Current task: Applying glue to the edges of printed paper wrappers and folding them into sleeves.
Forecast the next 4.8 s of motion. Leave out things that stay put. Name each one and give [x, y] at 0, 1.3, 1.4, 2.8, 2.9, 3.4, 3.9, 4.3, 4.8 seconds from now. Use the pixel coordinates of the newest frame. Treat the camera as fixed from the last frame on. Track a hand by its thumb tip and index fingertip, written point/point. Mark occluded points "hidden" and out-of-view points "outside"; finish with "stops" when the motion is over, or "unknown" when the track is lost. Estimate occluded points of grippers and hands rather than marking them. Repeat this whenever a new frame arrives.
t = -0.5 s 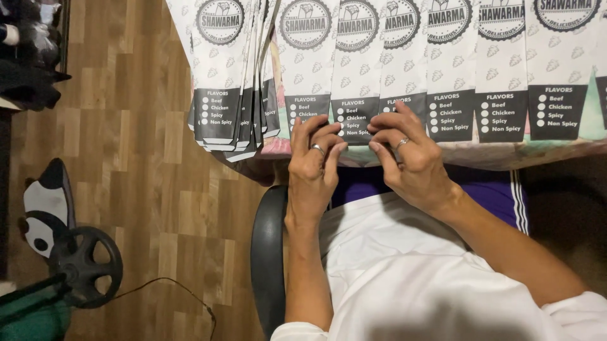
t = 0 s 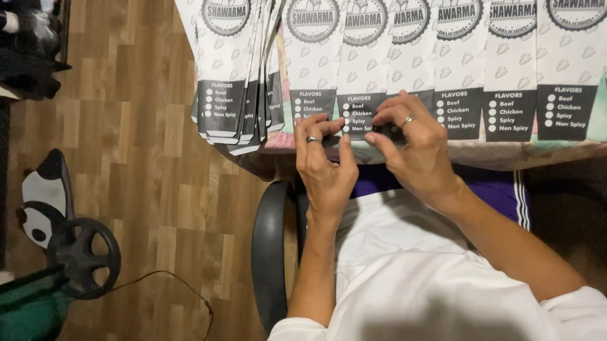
left hand: [346, 135]/[341, 133] [302, 145]/[296, 130] [304, 145]/[299, 137] [302, 137]/[298, 144] [303, 136]/[298, 144] [302, 135]/[290, 130] [300, 135]/[277, 133] stops
right hand: [365, 133]/[377, 125] [326, 142]/[323, 137] [328, 143]/[327, 139] [326, 134]/[333, 141] [326, 133]/[334, 140] [322, 135]/[332, 135] [322, 135]/[331, 129] [325, 137]/[333, 128] [333, 134]/[332, 125]

